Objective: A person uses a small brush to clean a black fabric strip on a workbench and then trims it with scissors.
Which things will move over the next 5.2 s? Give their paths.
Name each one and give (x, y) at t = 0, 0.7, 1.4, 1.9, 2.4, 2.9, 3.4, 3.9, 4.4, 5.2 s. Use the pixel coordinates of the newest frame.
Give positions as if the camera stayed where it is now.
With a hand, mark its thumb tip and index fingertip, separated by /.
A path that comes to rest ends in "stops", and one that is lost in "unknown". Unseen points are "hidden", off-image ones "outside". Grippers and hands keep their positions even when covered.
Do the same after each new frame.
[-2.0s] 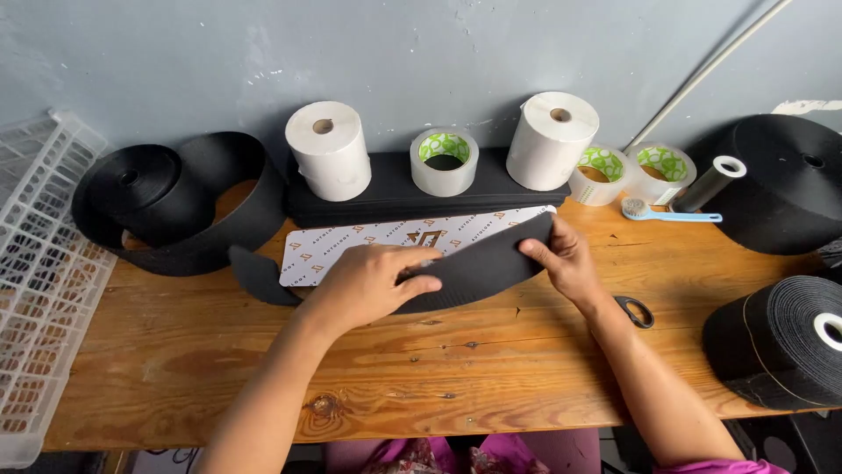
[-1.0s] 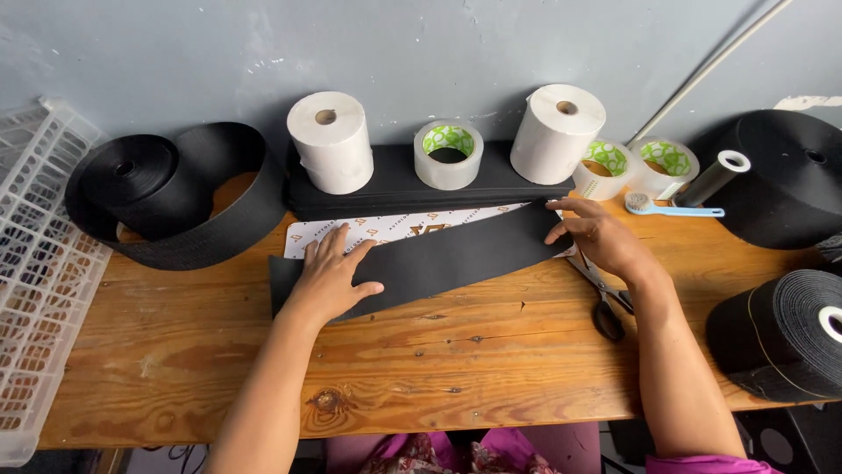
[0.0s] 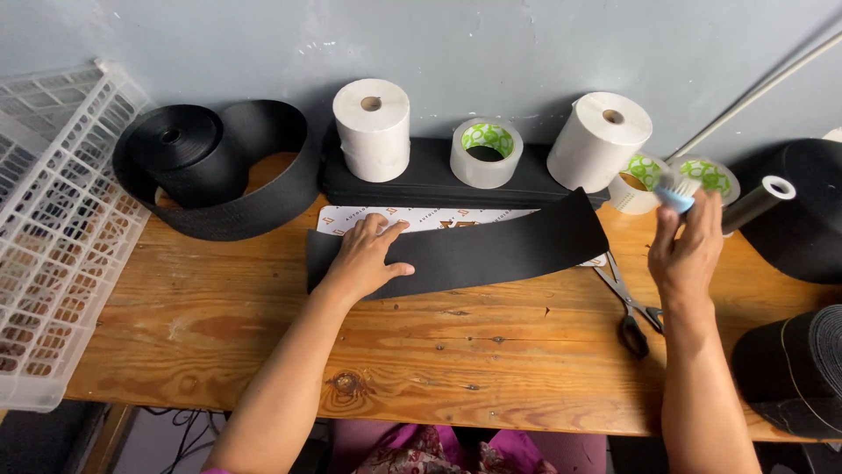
black fabric strip: (458, 257) (477, 270) (475, 269) (473, 266) (490, 272) (537, 264) (542, 256) (545, 234) (547, 237) (552, 253)
small light blue brush: (680, 200) (488, 257) (488, 258) (519, 239) (494, 261) (538, 240) (533, 221) (465, 229) (469, 227) (461, 224)
left hand: (411, 269)/(405, 225) (430, 264)/(428, 235) (428, 256)/(429, 237) (426, 250)/(428, 233) (441, 251)/(453, 227) (407, 228)/(370, 178) (415, 234)/(422, 215) (411, 216)/(418, 202) (397, 205)/(420, 209) (397, 215)/(427, 217)
right hand: (671, 211)/(678, 195) (463, 261)/(478, 249) (461, 267)/(463, 250) (488, 246)/(492, 224) (467, 270)/(478, 236) (515, 253)/(524, 226) (511, 232)/(518, 212) (445, 234)/(451, 213) stops

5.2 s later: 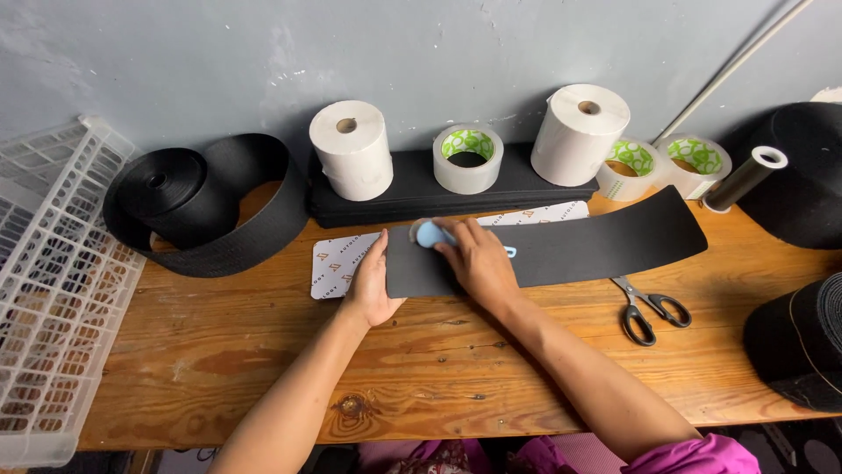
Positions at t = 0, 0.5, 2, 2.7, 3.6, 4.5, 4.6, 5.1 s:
black fabric strip: (546, 253) (548, 264) (531, 270) (488, 263) (475, 257) (471, 268) (477, 269) (470, 259)
small light blue brush: (445, 238) (434, 252) (435, 264) (475, 244) (517, 235) (499, 223) (456, 254) (489, 241)
white patterned template board: (454, 225) (454, 225) (454, 225) (454, 225) (423, 236) (411, 240) stops
left hand: (386, 233)/(417, 232) (380, 224)/(422, 223) (392, 230)/(405, 216) (371, 254)/(374, 228) (372, 267)/(383, 249) (354, 261)/(372, 249) (362, 261)/(377, 246) (361, 263)/(368, 249)
right hand: (436, 246)/(437, 221) (420, 262)/(417, 237) (425, 273)/(423, 252) (469, 248)/(468, 227) (507, 237)/(508, 221) (493, 235)/(485, 205) (449, 262)/(444, 248) (490, 245)/(481, 231)

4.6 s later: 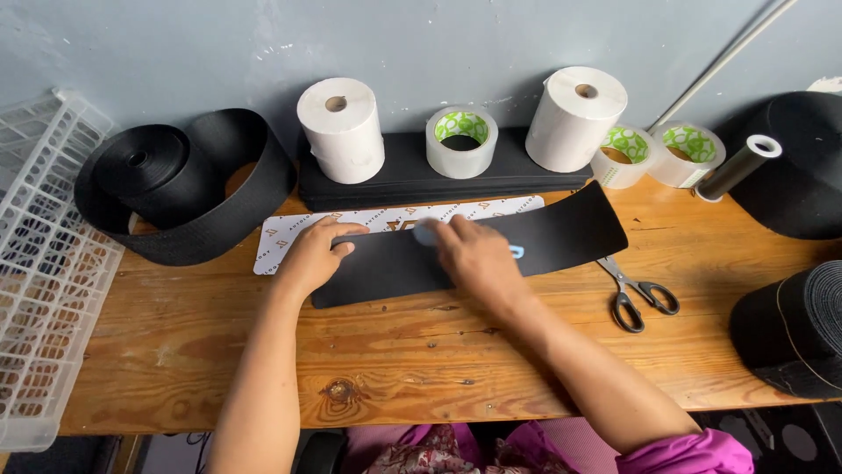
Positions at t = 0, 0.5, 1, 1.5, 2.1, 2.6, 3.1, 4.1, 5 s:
black fabric strip: (468, 254) (462, 244) (454, 245) (458, 242) (464, 245) (462, 235) (444, 220) (417, 239) (447, 230)
small light blue brush: (447, 238) (480, 226) (575, 212) (593, 215) (468, 241) (595, 190) (622, 171) (458, 229) (433, 249)
left hand: (351, 245)/(367, 230) (351, 247)/(358, 233) (341, 248)/(351, 234) (397, 260)/(398, 236) (407, 291)/(402, 239) (393, 260)/(397, 257) (357, 219)/(362, 216) (413, 265)/(408, 229) (417, 269)/(406, 235)
right hand: (440, 247)/(435, 233) (481, 230)/(473, 217) (579, 214)/(574, 200) (584, 213)/(584, 200) (466, 247)/(454, 226) (590, 209)/(598, 185) (622, 184)/(612, 182) (437, 237)/(438, 216) (422, 260)/(414, 249)

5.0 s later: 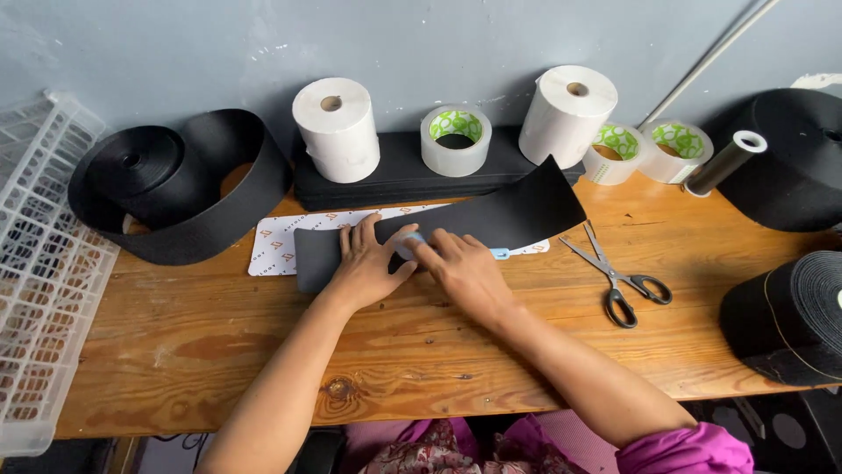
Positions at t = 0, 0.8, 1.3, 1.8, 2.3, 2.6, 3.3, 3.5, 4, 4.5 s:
black fabric strip: (445, 228) (442, 236) (442, 237) (437, 242) (434, 248) (431, 247) (433, 246) (433, 248) (427, 247) (434, 245)
small light blue brush: (432, 246) (554, 216) (575, 221) (565, 232) (491, 233) (533, 226) (577, 169) (498, 215) (420, 268) (482, 230)
left hand: (416, 267)/(404, 234) (409, 270)/(408, 227) (406, 273)/(407, 233) (428, 264)/(425, 240) (472, 272)/(457, 235) (471, 271)/(459, 226) (471, 272)/(459, 227) (473, 271)/(456, 226) (453, 259)/(444, 221) (471, 270)/(439, 220)
right hand: (421, 257)/(413, 246) (559, 216)/(557, 208) (581, 214)/(577, 211) (569, 225)/(563, 219) (478, 232)/(475, 216) (520, 226)/(521, 211) (572, 171)/(577, 151) (492, 222)/(488, 199) (409, 277)/(400, 261) (474, 230)/(475, 213)

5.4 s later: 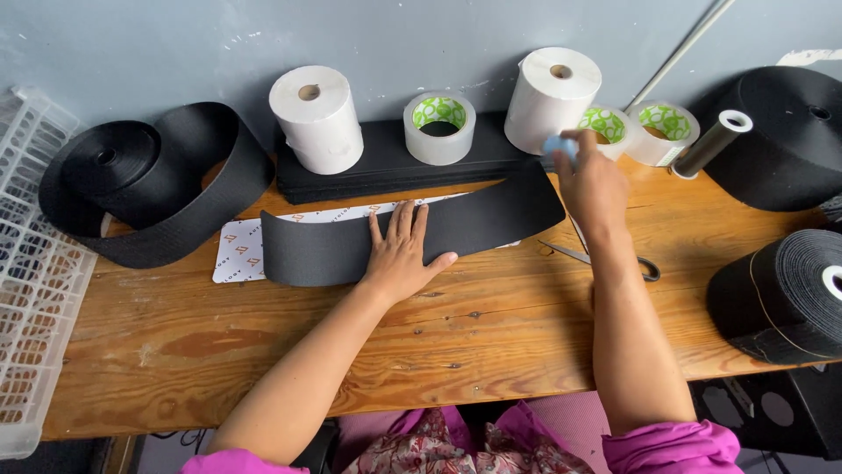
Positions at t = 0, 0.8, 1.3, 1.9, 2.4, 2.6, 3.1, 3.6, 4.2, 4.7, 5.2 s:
black fabric strip: (421, 233) (420, 235) (421, 233) (420, 232) (420, 231) (418, 233) (421, 232) (420, 232) (400, 235) (423, 234) (425, 233)
small light blue brush: (567, 150) (459, 226) (510, 207) (568, 153) (454, 240) (465, 237) (527, 206) (577, 183) (431, 227) (461, 218) (500, 202)
right hand: (556, 158)/(567, 141) (457, 229)/(455, 213) (509, 206)/(512, 193) (556, 161)/(569, 138) (442, 245)/(438, 226) (451, 239)/(455, 222) (516, 205)/(526, 195) (554, 175)/(572, 162) (415, 240)/(413, 214) (453, 221)/(453, 194) (492, 201)/(501, 192)

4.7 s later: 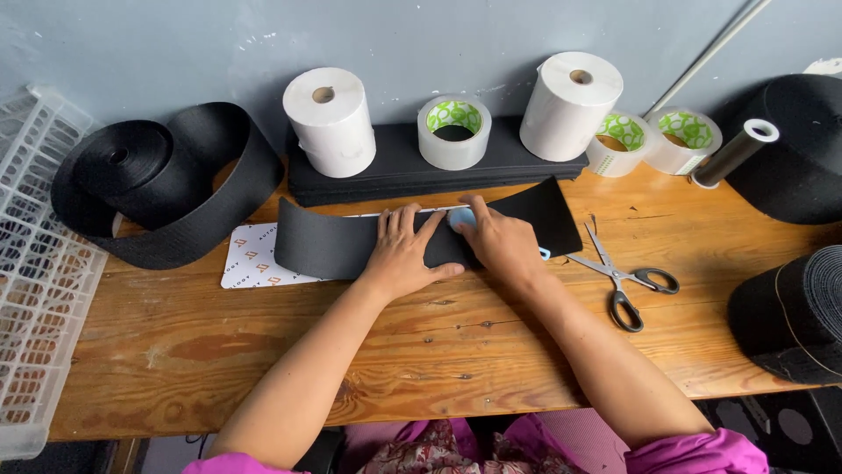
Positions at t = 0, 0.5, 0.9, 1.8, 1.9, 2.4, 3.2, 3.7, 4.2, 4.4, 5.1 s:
black fabric strip: (434, 240) (437, 239) (436, 239) (435, 241) (436, 240) (436, 240) (436, 239) (435, 242) (427, 241) (429, 248) (506, 246)
small light blue brush: (474, 225) (514, 210) (562, 205) (531, 239) (545, 235) (594, 204) (580, 209) (589, 151) (531, 167) (499, 189) (663, 122)
left hand: (461, 272)/(439, 214) (463, 272)/(438, 212) (462, 272)/(439, 213) (466, 269)/(439, 213) (464, 270)/(438, 213) (464, 271)/(437, 213) (463, 273)/(436, 212) (465, 275)/(444, 225) (468, 266)/(456, 226) (473, 268)/(458, 224) (471, 286)/(456, 225)
right hand: (466, 228)/(466, 201) (506, 209)/(515, 199) (546, 197)/(561, 188) (519, 250)/(523, 230) (535, 241)/(539, 226) (571, 199)/(581, 183) (562, 216)/(565, 190) (570, 166)/(593, 117) (524, 209)/(507, 178) (477, 254)/(480, 204) (611, 145)/(626, 106)

